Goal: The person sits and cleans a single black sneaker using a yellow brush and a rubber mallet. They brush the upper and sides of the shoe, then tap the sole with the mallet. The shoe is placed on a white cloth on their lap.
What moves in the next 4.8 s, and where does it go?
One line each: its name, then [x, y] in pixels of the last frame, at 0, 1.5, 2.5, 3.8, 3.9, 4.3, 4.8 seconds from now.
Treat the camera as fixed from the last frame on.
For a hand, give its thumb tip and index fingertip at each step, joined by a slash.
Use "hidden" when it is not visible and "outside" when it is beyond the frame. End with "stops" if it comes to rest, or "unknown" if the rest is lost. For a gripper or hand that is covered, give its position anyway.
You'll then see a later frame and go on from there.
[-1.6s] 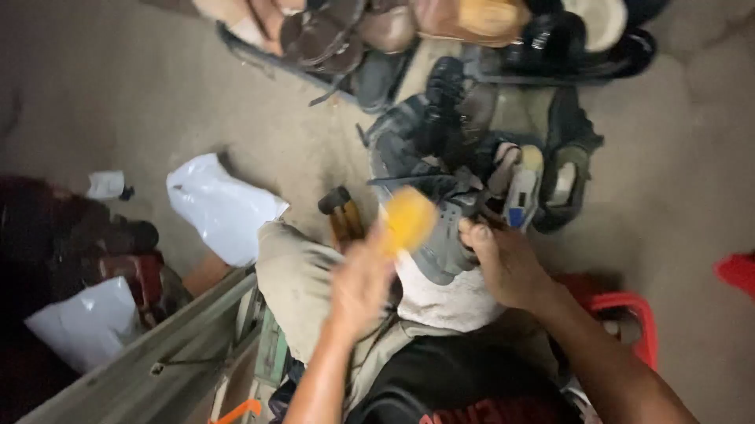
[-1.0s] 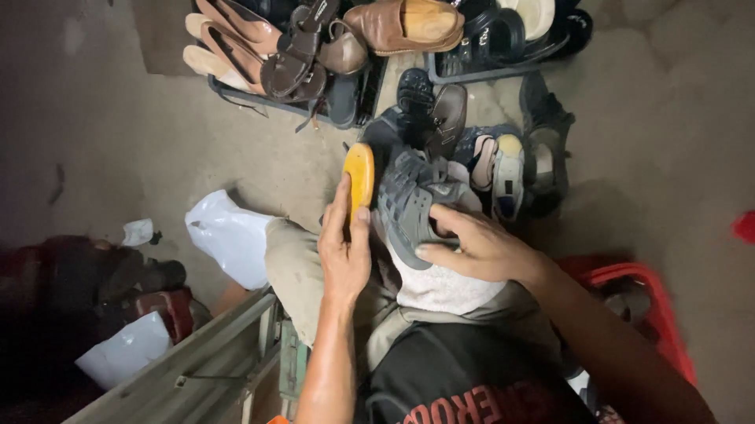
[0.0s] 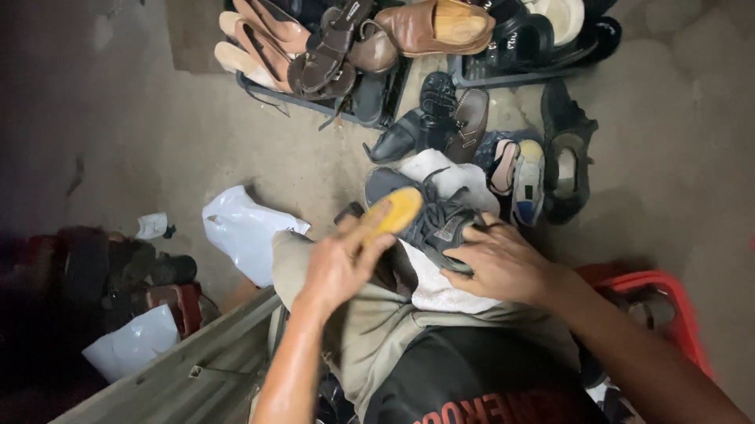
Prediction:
black sneaker: [434, 219] [432, 215] [425, 215] [432, 214] [425, 213] [447, 207] [469, 188]
yellow shoe brush: [393, 216] [394, 213] [371, 193] [389, 224] [348, 198] [404, 216] [384, 192]
left hand: [393, 242]/[391, 211] [390, 243]/[382, 205] [374, 220]/[361, 187] [388, 251]/[385, 219] [353, 223]/[343, 192] [403, 244]/[402, 217] [388, 217]/[384, 183]
right hand: [446, 276]/[448, 258] [434, 266]/[453, 258] [444, 259]/[462, 253] [446, 239]/[441, 226] [447, 239]/[442, 227] [449, 195]/[458, 219] [490, 214]/[484, 209]

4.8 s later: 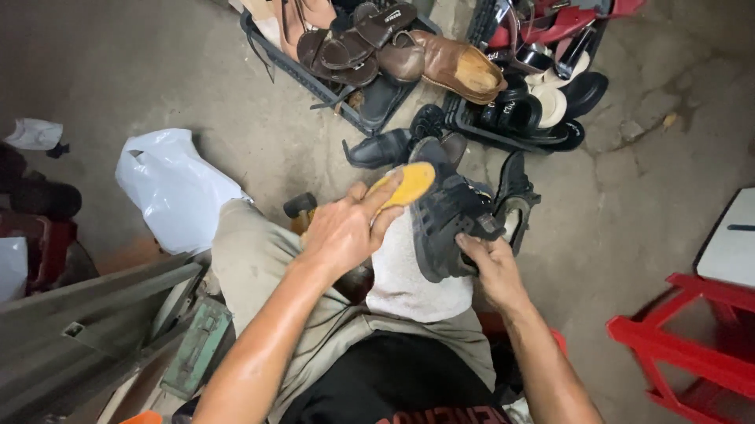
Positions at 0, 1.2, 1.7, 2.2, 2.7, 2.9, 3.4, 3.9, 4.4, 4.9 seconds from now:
black sneaker: [451, 214] [418, 177] [402, 194] [427, 231] [443, 237] [444, 234] [422, 243] [428, 258] [452, 257] [446, 259]
yellow shoe brush: [401, 188] [422, 224] [357, 215] [365, 207] [389, 227] [390, 231] [369, 202] [382, 240] [398, 251] [376, 237]
left hand: [399, 213]/[402, 181] [419, 255]/[421, 226] [358, 250]/[343, 214] [362, 236]/[352, 202] [388, 252]/[382, 219] [386, 259]/[380, 224] [370, 228]/[360, 195] [375, 265]/[374, 228] [391, 278]/[389, 237] [372, 264]/[364, 229]
right hand: [463, 242]/[456, 237] [455, 188]/[440, 208] [434, 215]/[423, 241] [438, 269]/[477, 296] [473, 295]/[469, 259] [455, 288]/[462, 247] [456, 239]/[430, 227] [439, 304]/[431, 263] [432, 270]/[413, 269] [424, 309]/[409, 285]

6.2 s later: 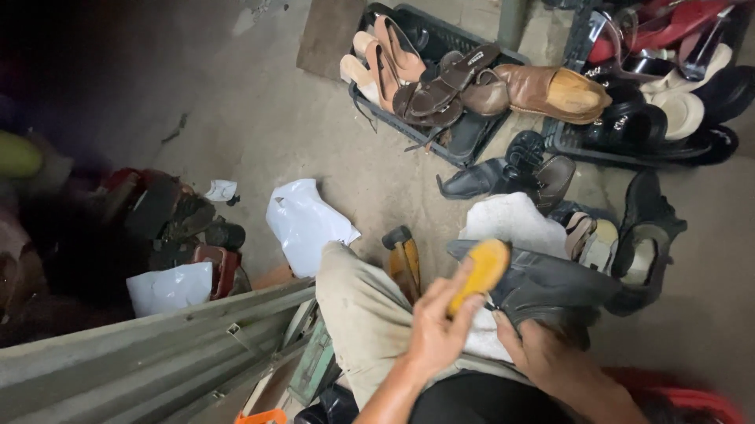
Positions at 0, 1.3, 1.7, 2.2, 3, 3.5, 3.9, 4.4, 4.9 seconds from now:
black sneaker: [543, 289] [527, 255] [520, 255] [513, 290] [484, 271] [525, 242] [551, 276] [547, 263] [526, 241]
yellow shoe brush: [480, 273] [456, 278] [475, 283] [509, 310] [447, 267] [437, 241] [465, 269] [474, 288] [446, 255]
left hand: [477, 300]/[468, 262] [451, 304]/[445, 270] [466, 308]/[462, 272] [489, 329]/[503, 308] [445, 295]/[435, 257] [438, 268]/[423, 232] [464, 290]/[456, 256] [471, 313]/[465, 278] [449, 277]/[435, 244]
right hand: [519, 329]/[499, 317] [530, 269]/[558, 297] [533, 219]/[536, 252] [506, 230]/[513, 274] [477, 275]/[490, 284] [517, 284]/[525, 300] [494, 314]/[510, 314] [500, 297]/[518, 272] [481, 302]/[496, 295]

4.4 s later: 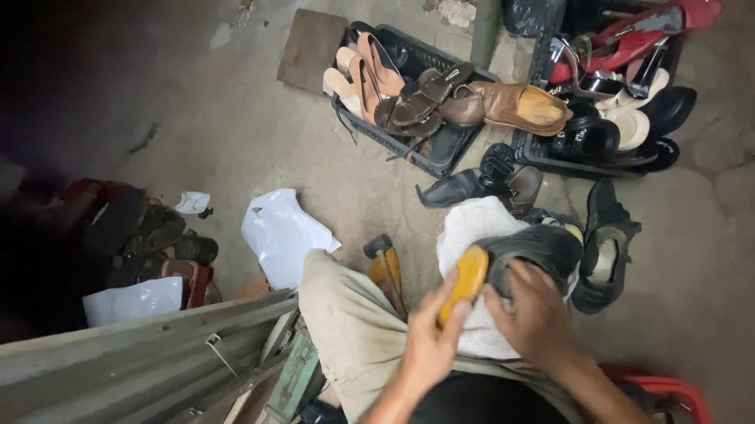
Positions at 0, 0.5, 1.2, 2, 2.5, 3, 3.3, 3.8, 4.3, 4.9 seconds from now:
black sneaker: [528, 257] [510, 236] [508, 241] [494, 263] [500, 250] [493, 261] [502, 269] [497, 259] [485, 255] [483, 268]
yellow shoe brush: [465, 281] [437, 251] [451, 286] [474, 269] [472, 262] [459, 263] [476, 291] [474, 301] [473, 282] [430, 240]
left hand: [464, 305]/[455, 272] [441, 271]/[425, 241] [449, 308]/[440, 272] [468, 296]/[466, 262] [467, 286]/[469, 249] [453, 285]/[451, 251] [472, 318]/[466, 279] [469, 326]/[463, 287] [467, 306]/[468, 266] [430, 262]/[418, 232]
right hand: [487, 291]/[503, 268] [470, 296]/[484, 290] [486, 297]/[512, 307] [503, 325]/[531, 336] [502, 310]/[524, 314] [501, 317]/[518, 324] [522, 323]/[525, 293] [519, 289]/[519, 251] [501, 302]/[529, 250] [499, 299]/[533, 251]

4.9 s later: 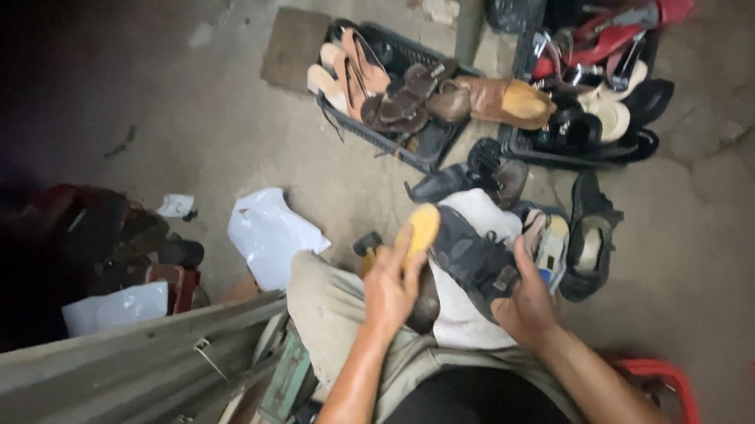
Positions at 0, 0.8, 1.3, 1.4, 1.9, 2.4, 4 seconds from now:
black sneaker: [472, 259] [475, 259] [464, 253] [474, 255] [470, 247] [468, 252] [568, 274]
yellow shoe brush: [419, 234] [428, 227] [406, 201] [443, 229] [475, 291] [494, 290] [573, 317]
left hand: [420, 256]/[407, 227] [425, 253]/[419, 224] [410, 223]/[401, 197] [445, 253]/[438, 229] [471, 313]/[473, 282] [484, 318]/[484, 279] [438, 277]/[447, 251]
right hand: [489, 289]/[520, 240] [500, 252]/[505, 244] [503, 236]/[479, 243] [509, 217]/[483, 234] [541, 224]/[508, 228] [546, 239]/[480, 231] [583, 332]/[601, 298]

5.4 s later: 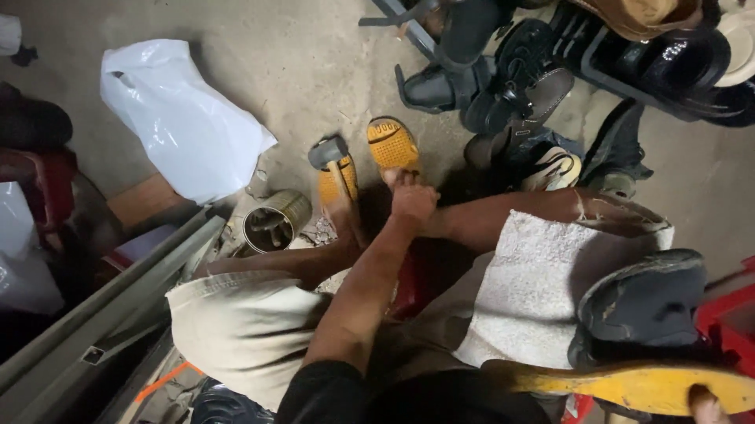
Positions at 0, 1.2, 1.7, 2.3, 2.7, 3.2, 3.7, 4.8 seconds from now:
black sneaker: hidden hidden [639, 331] [571, 371] outside [455, 419] [462, 304] [430, 268]
yellow shoe brush: hidden hidden [632, 388] outside outside [396, 362] [390, 271] [437, 342]
rubber mallet: [334, 168] [245, 170] [240, 177] stops
left hand: [436, 196]/[427, 201] [254, 209]/[242, 201] [473, 291]/[472, 265] outside outside [395, 381]/[377, 360] [391, 296]/[379, 261] [437, 373]/[441, 344]

